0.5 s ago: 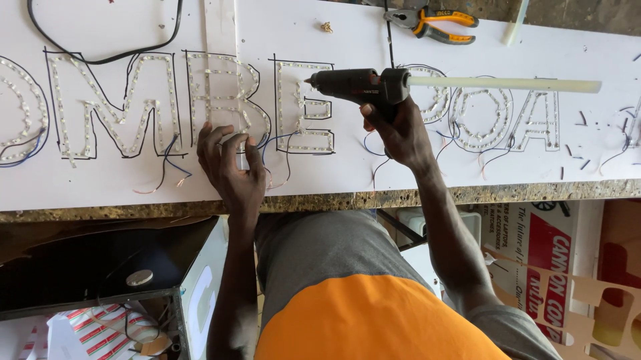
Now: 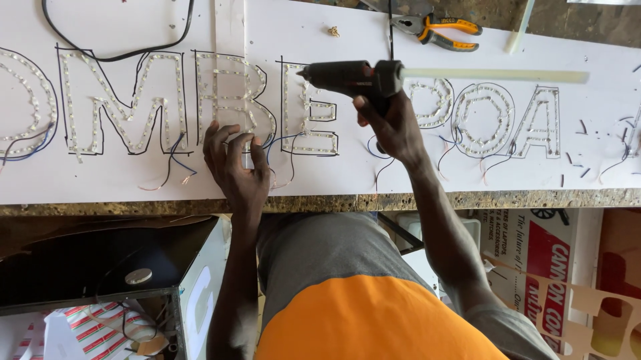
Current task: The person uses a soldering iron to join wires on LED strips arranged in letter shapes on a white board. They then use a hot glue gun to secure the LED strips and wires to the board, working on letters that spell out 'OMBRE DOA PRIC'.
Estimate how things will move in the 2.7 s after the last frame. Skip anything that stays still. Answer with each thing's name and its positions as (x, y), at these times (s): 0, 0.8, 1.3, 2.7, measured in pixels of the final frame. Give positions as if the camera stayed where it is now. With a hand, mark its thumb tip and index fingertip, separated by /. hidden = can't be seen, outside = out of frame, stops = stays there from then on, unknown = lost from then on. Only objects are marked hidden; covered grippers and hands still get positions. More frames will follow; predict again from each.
black hot glue gun with glue stick: (363, 79) (370, 72) (366, 76) (353, 137)
left hand: (255, 137)/(254, 138) (254, 138)/(254, 138) (255, 139)/(255, 139) (268, 140)/(264, 146)
right hand: (354, 99)/(360, 96) (360, 89)/(369, 87) (354, 94)/(365, 94) (353, 157)/(353, 146)

